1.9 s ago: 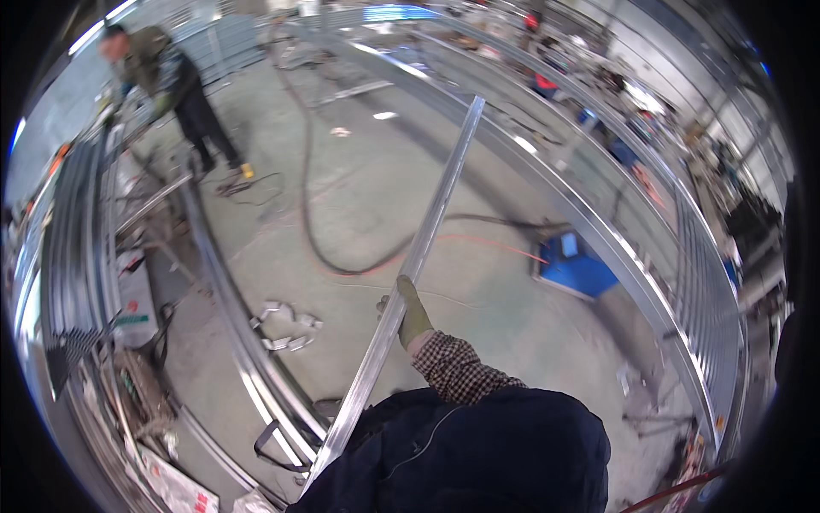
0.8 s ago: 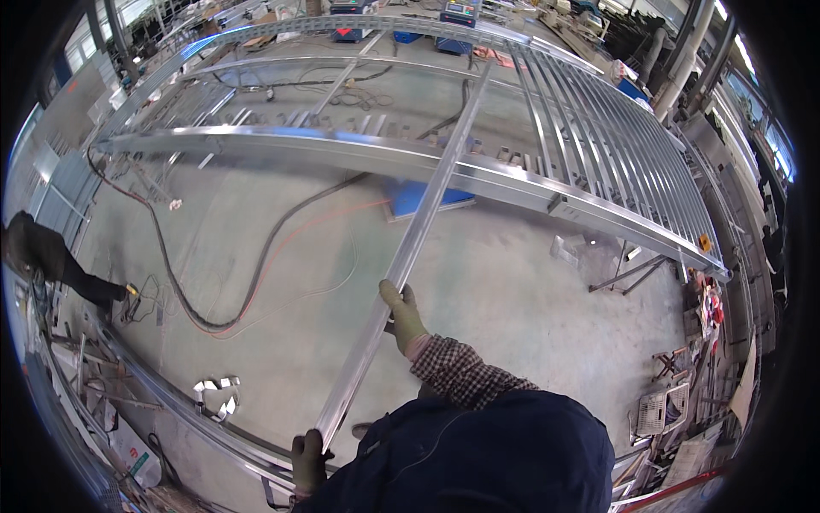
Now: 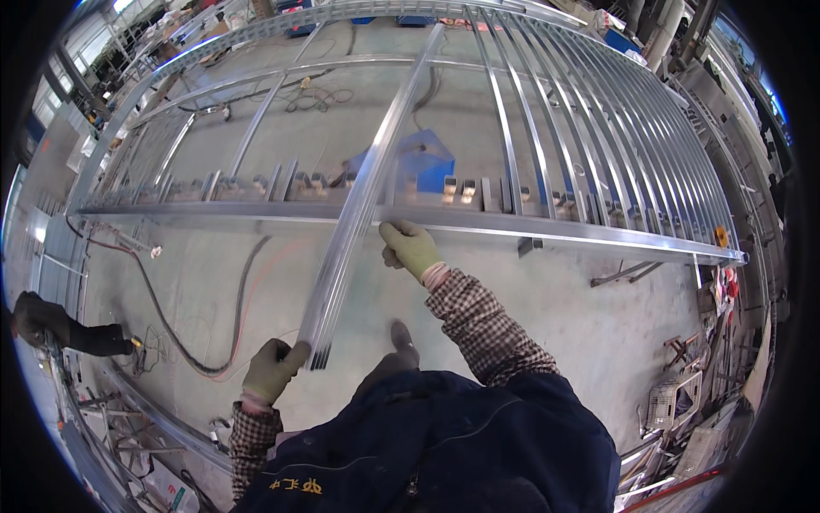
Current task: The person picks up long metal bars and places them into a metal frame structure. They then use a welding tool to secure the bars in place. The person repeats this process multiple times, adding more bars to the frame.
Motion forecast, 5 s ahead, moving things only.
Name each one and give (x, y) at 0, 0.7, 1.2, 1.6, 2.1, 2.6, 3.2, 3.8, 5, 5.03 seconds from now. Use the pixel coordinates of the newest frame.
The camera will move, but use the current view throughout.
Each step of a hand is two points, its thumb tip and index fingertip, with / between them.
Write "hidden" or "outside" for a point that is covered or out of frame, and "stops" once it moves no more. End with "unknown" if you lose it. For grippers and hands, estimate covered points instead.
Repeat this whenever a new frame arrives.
long silver metal bar: (374, 167) (390, 114) (397, 101) (418, 87) (459, 94) (476, 108) (469, 137) (470, 117) (468, 99) (468, 99)
long silver metal bar: hidden hidden hidden (407, 98) (440, 91) (438, 107) (431, 134) (442, 101) stops
long silver metal bar: hidden hidden hidden (418, 48) (418, 48) (418, 48) (418, 48) (418, 48) (385, 80) (386, 76)
long silver metal bar: hidden hidden hidden (414, 46) (414, 46) (414, 46) (414, 46) (414, 46) (381, 77) (381, 73)
left hand: (305, 344)/(293, 350) (339, 301)/(317, 292) (374, 303)/(343, 304) (401, 270)/(376, 276) (452, 141)/(450, 153) (449, 174)/(448, 182) (441, 189)/(425, 191) (357, 200)/(344, 195) (362, 261)/(339, 259) (362, 253)/(340, 254)
right hand: (383, 228)/(379, 235) (369, 151)/(384, 153) (390, 114)/(380, 125) (406, 98)/(400, 108) (462, 98)/(466, 100) (474, 142)/(484, 132) (462, 156)/(474, 142) (458, 135)/(469, 122) (378, 114)/(374, 125) (378, 109)/(375, 119)

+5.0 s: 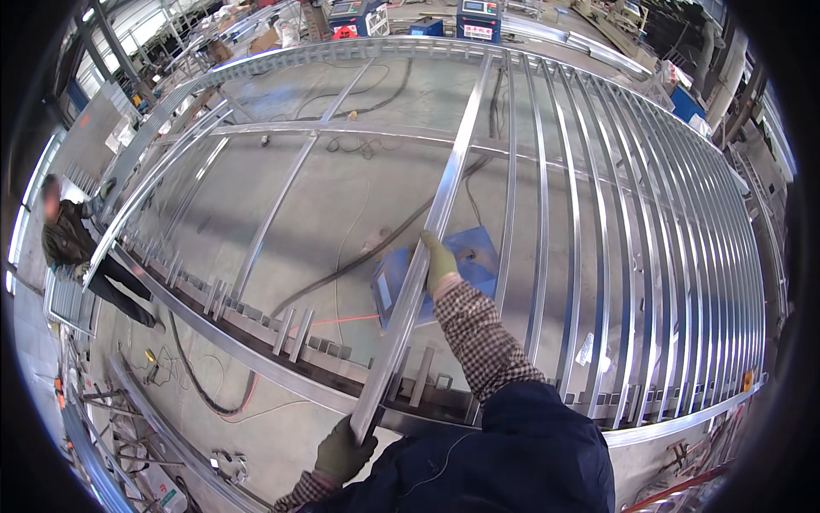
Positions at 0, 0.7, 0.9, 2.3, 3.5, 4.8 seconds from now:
long silver metal bar: (439, 221) (485, 218) (472, 234) (466, 251) (466, 251) hidden
long silver metal bar: (433, 221) (424, 219) (410, 241) (414, 263) (402, 313) hidden
left hand: (379, 439)/(356, 422) (400, 360)/(409, 361) (396, 360)/(404, 363) (328, 365)/(326, 351) (331, 371)/(329, 361) outside
right hand: (425, 230)/(420, 237) (465, 273)/(483, 250) (454, 283)/(480, 254) (401, 298)/(421, 282) (487, 417)/(497, 400) (371, 419)/(375, 425)

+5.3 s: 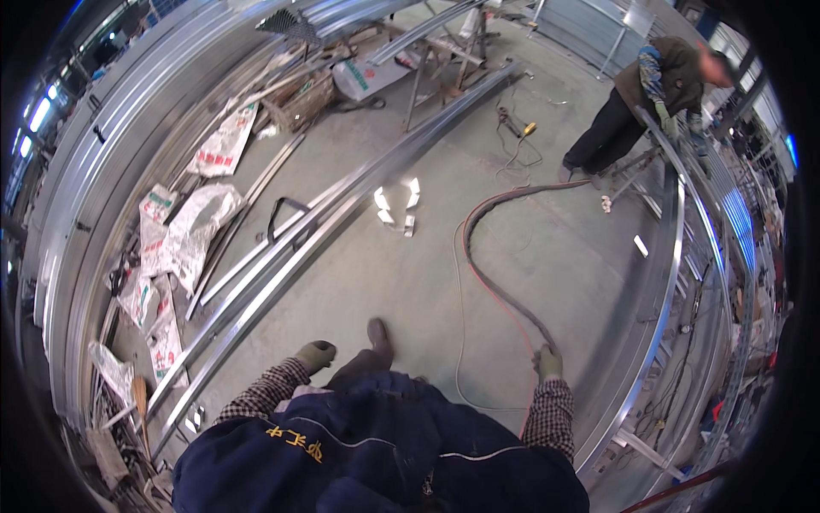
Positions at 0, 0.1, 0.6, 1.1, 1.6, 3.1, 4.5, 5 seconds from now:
left hand: (336, 349)/(334, 352) (311, 357)/(311, 362) (311, 290)/(314, 299) (293, 274)/(295, 282) (277, 230)/(281, 240) (298, 21)/(304, 30) (307, 28)/(309, 35) (307, 26)/(307, 33)
right hand: (544, 344)/(539, 347) (523, 332)/(520, 333) (468, 336)/(466, 338) (431, 195)/(432, 203) (409, 191)/(413, 199) (396, 152)/(396, 160) (376, 154)/(381, 159) (372, 155)/(376, 162)

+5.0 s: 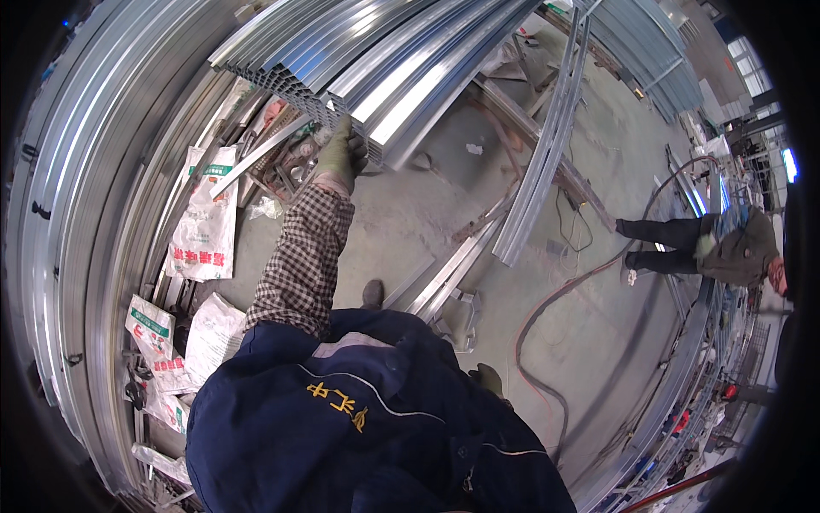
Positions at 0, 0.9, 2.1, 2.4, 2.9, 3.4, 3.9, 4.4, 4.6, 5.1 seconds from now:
bundle of silver metal bars: (442, 71) (442, 71) (433, 79) (431, 79) (431, 79) (431, 77) (427, 69) (445, 36) (438, 42) (379, 102)
left hand: (350, 114)/(350, 133) (378, 122)/(377, 133) (359, 122)/(358, 135) (360, 118)/(363, 130) (363, 117)/(347, 126) (366, 117)/(349, 127) (347, 118)/(355, 127) (375, 116)/(359, 123) (364, 128)/(350, 133) (267, 254)/(267, 254)
right hand: (476, 366)/(475, 361) (479, 354)/(476, 353) (471, 364)/(468, 361) (476, 356)/(472, 356) (468, 367)/(466, 363) (479, 339)/(475, 340) (474, 334)/(470, 335) (465, 347)/(468, 344) (465, 339)/(464, 334) (396, 185)/(380, 191)

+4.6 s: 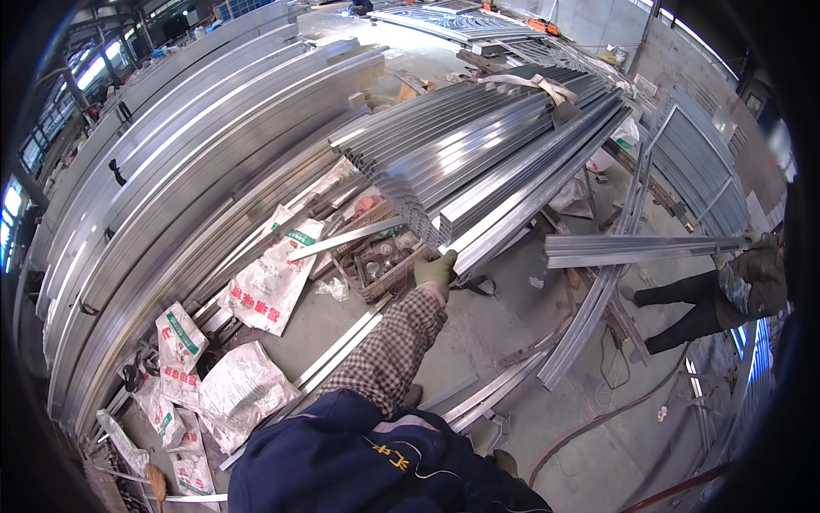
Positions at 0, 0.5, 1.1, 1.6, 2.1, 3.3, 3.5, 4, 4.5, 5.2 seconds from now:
bundle of silver metal bars: (532, 192) (477, 237) (473, 254) (477, 256) (481, 321) (491, 384) (492, 396) (426, 466) (285, 499) outside
left hand: (456, 251)/(442, 252) (346, 331)/(344, 331) (252, 411)/(253, 411) (346, 403)/(341, 370) (390, 488)/(387, 454) outside outside outside outside outside
right hand: (490, 453)/(490, 449) (471, 306)/(455, 308) (439, 307)/(426, 301) (441, 318)/(429, 313) (437, 408)/(418, 402) (520, 400)/(488, 396) (510, 422)/(477, 419) (395, 490)/(382, 486) (255, 504)/(259, 508) outside

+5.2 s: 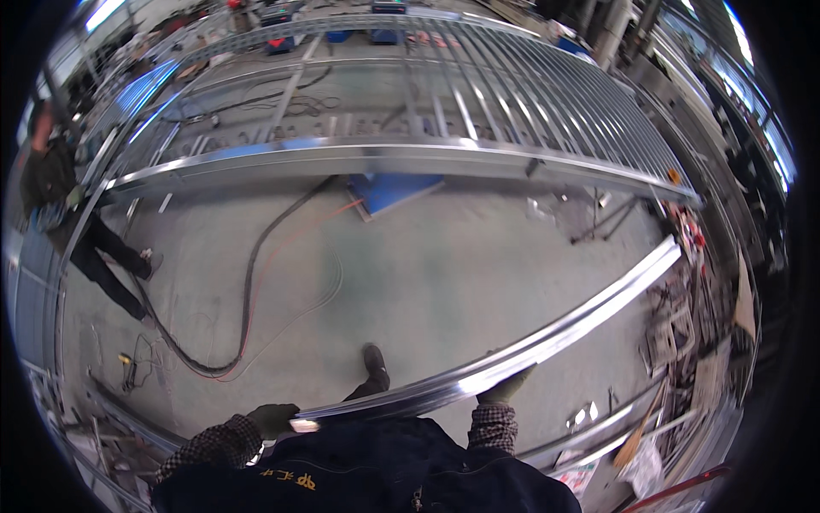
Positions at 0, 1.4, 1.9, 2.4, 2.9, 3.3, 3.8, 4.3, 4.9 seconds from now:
bundle of silver metal bars: (512, 359) (289, 160) (276, 146) stops
long silver metal bar: hidden (327, 106) (329, 95) (339, 89) (354, 65) (387, 74) (392, 84) (382, 102) (355, 88)
long silver metal bar: hidden (323, 107) (325, 95) (335, 89) (349, 65) (363, 58) (360, 77) (354, 89) (352, 89)
left hand: (298, 425)/(298, 415) (285, 203)/(280, 218) (321, 208)/(315, 222) (335, 212)/(311, 225) (348, 134)/(328, 147) (363, 116)/(358, 131) (363, 144)/(358, 152) (355, 139)/(344, 143) (283, 153)/(276, 147)
right hand: (539, 363)/(512, 347) (336, 151)/(330, 161) (329, 106)/(330, 115) (327, 112)/(325, 119) (342, 81)/(340, 88) (387, 89)/(384, 94) (391, 102)/(391, 103) (380, 108)/(384, 113) (340, 122)/(344, 123)

